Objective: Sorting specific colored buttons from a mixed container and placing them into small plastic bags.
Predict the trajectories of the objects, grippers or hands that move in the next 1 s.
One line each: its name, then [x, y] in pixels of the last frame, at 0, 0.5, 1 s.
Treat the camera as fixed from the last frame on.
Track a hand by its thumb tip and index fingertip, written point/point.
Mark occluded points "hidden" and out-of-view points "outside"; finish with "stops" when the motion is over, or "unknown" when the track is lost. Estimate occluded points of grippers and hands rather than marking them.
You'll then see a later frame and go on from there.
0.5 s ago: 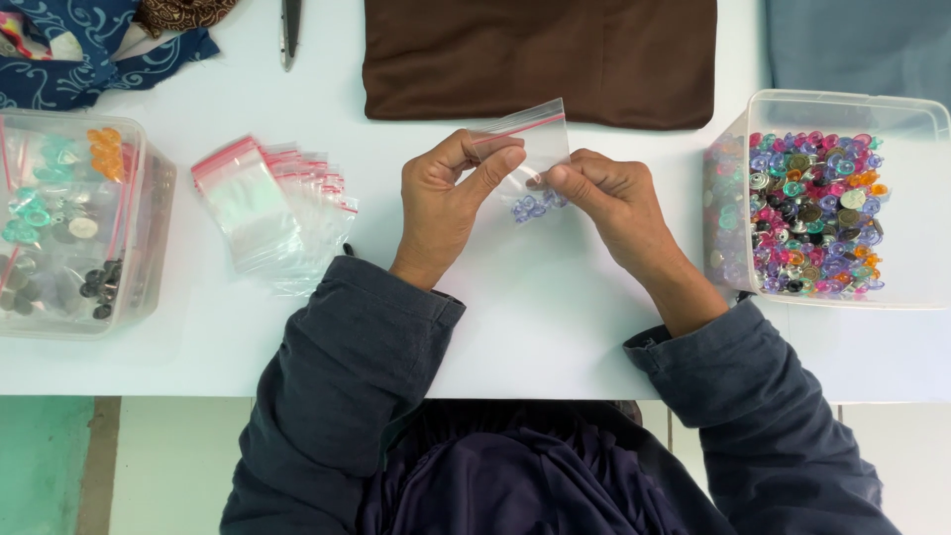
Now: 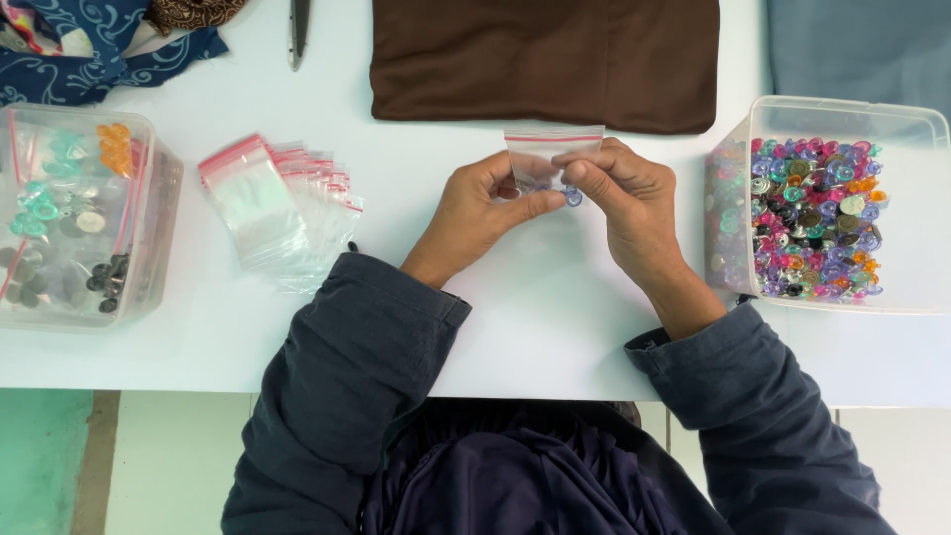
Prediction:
small clear zip bag with purple buttons: [554, 166] [541, 178] [254, 268]
left hand: [563, 202]/[553, 173] [532, 234]/[530, 219] [229, 299]/[237, 252]
right hand: [578, 165]/[564, 166] [570, 152]/[574, 140] [298, 247]/[288, 185]

